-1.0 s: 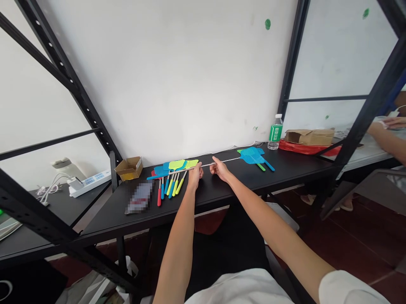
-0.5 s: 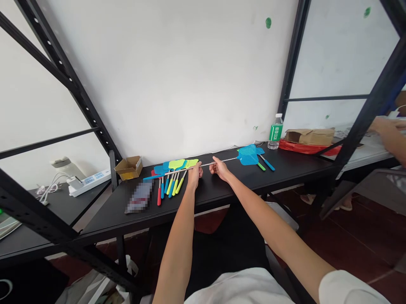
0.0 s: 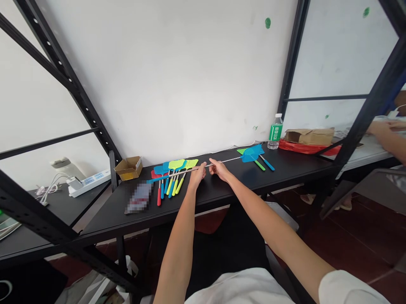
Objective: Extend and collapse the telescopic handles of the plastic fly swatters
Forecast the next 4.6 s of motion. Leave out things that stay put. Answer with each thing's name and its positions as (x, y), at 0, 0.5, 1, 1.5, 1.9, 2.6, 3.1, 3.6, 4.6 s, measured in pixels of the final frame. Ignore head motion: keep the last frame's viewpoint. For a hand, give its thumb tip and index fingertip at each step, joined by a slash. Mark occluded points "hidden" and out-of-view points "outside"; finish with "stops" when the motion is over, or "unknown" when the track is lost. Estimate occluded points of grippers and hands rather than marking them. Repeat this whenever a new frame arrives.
blue telescopic fly swatter: (207, 165) (216, 163) (223, 164) (223, 164) (222, 164) (222, 163) (223, 162) stops
left hand: (206, 162)/(202, 173) (196, 161)/(196, 170) (201, 163)/(200, 171) (197, 163)/(196, 169) (196, 163)/(195, 169) (194, 162)/(194, 170) (195, 161)/(197, 171) (204, 161)/(203, 174) (198, 160)/(195, 170)
right hand: (209, 158)/(211, 169) (210, 157)/(211, 168) (205, 162)/(206, 171) (204, 162)/(203, 170) (204, 162)/(203, 170) (207, 161)/(207, 169) (209, 160)/(209, 169) (205, 161)/(207, 174) (203, 162)/(202, 171)

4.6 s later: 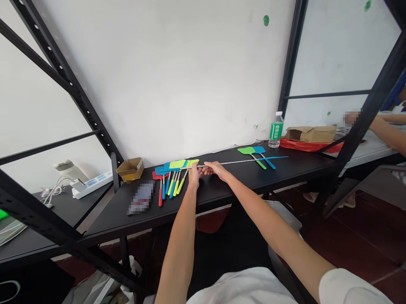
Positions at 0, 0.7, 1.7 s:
right hand: (203, 162)/(202, 171) (205, 162)/(204, 170) (211, 161)/(210, 167)

